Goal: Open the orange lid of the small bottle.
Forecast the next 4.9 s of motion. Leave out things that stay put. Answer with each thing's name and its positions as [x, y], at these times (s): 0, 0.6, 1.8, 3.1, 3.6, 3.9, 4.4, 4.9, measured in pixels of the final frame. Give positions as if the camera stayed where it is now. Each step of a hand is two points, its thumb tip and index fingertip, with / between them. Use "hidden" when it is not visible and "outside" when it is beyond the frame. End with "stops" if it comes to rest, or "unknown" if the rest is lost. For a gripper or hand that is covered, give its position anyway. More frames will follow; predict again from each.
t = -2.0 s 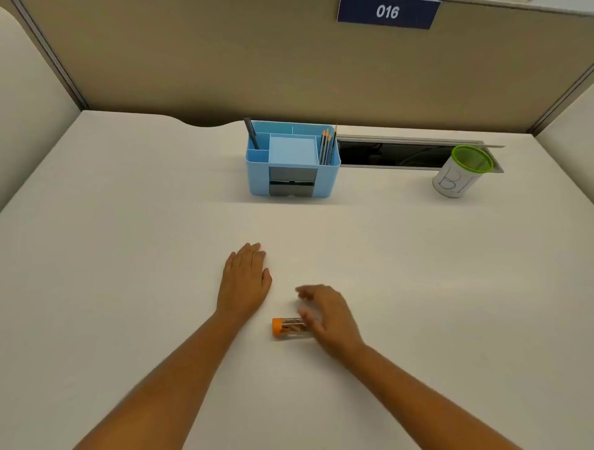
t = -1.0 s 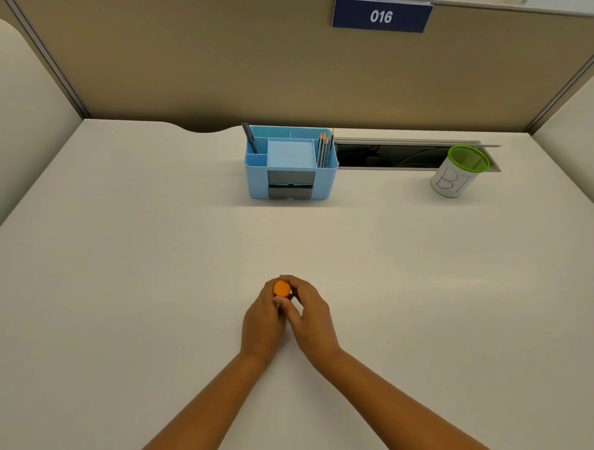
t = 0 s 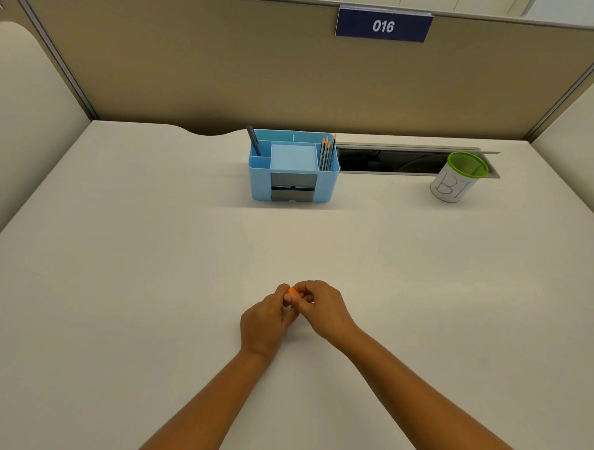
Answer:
small clear bottle: hidden hidden hidden [311, 268] [320, 284] [325, 294] [334, 309] [302, 314]
orange bottle lid: [293, 293] [296, 279] [326, 268] [320, 259] [331, 256] [341, 273] [357, 263] [334, 282]
left hand: [299, 297]/[289, 297] [300, 288]/[294, 283] [323, 269]/[323, 277] [342, 284]/[326, 294] [321, 259]/[316, 273] [334, 278]/[331, 298] [352, 309]/[342, 328] [317, 308]/[305, 328]
right hand: [286, 291]/[288, 294] [288, 276]/[294, 279] [299, 257]/[320, 262] [316, 278]/[316, 257] [311, 256]/[338, 270] [316, 264]/[351, 283] [328, 253]/[350, 283] [321, 285]/[330, 279]

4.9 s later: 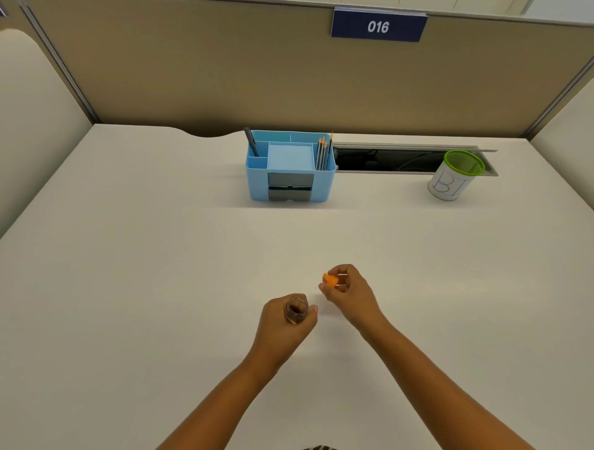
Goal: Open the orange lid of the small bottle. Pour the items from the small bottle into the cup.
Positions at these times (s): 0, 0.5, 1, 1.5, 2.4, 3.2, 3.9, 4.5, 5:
small clear bottle: [296, 310] [288, 302] [296, 271] [299, 271] [379, 221] [484, 158] [487, 156] [474, 145] [479, 135]
orange bottle lid: [330, 279] [315, 291] hidden hidden [304, 292] stops
left hand: [312, 304]/[299, 324] [303, 295]/[295, 316] [321, 260]/[315, 245] [325, 260]/[305, 231] [322, 288]/[306, 254] [323, 274]/[301, 285] [325, 272]/[301, 284] [333, 275]/[305, 278] [323, 289]/[299, 255]
right hand: [317, 283]/[326, 276] [305, 296]/[318, 275] [319, 274]/[307, 275] [305, 274]/[291, 274] [384, 224]/[379, 223] [499, 157]/[506, 161] [498, 151]/[512, 146] [478, 142]/[475, 133] [479, 135]/[480, 125]

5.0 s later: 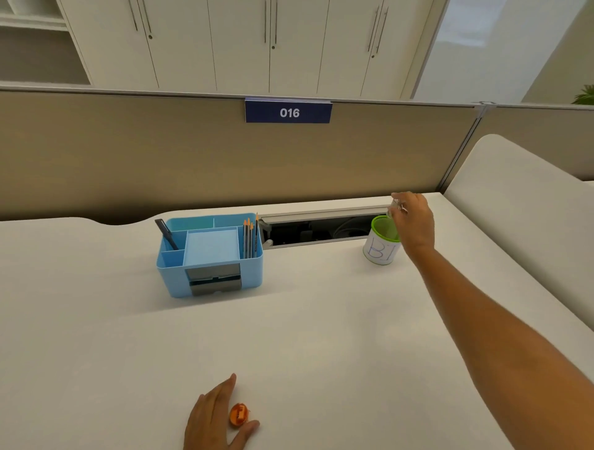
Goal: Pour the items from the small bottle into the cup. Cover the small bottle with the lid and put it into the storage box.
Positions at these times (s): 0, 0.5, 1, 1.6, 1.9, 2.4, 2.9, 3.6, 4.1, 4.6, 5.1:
small clear bottle: [395, 207] [309, 315] [248, 398] [245, 410] [247, 402] [237, 412] [234, 416] [236, 419] [228, 426] [251, 402] [239, 434]
orange bottle lid: [239, 415] [241, 412] [221, 416] [222, 415] [222, 410] [215, 404] [216, 405] [218, 408] [214, 400] [224, 384] [229, 401]
left hand: [261, 410]/[230, 364] [256, 425]/[244, 405] [236, 422]/[225, 404] [239, 426]/[230, 389] [215, 393]/[236, 395] [200, 374]/[214, 403] [201, 372]/[218, 403] [205, 372]/[219, 405] [207, 372]/[218, 386] [218, 387]/[231, 361] [235, 419]/[253, 383]
right hand: [395, 207]/[394, 198] [320, 312]/[327, 300] [255, 391]/[264, 373] [245, 411]/[253, 389] [248, 401]/[260, 383] [231, 424]/[239, 408] [232, 429]/[233, 407] [231, 435]/[227, 418] [222, 439]/[224, 423] [264, 388]/[237, 399] [240, 417]/outside

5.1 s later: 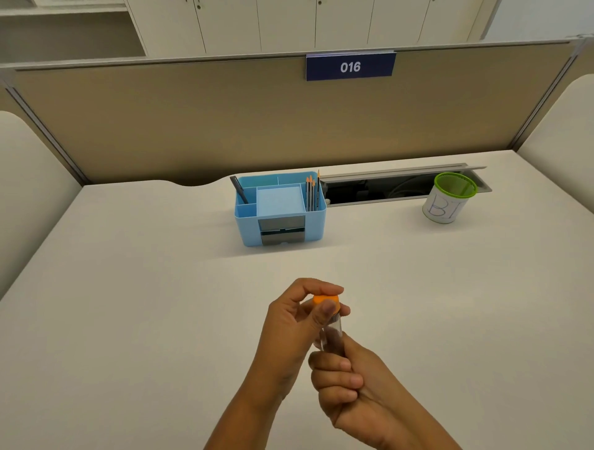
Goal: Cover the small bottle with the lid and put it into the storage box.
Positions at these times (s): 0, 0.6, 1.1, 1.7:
small clear bottle: [330, 334] [333, 319] [303, 262] [286, 201]
orange bottle lid: [326, 303] [314, 298] [280, 259] [267, 202]
left hand: [343, 304]/[345, 291] [320, 296]/[320, 282] [280, 256]/[277, 253] [273, 217]/[257, 199]
right hand: [328, 324]/[334, 347] [343, 306]/[323, 319] [314, 261]/[322, 252] [291, 205]/[303, 192]

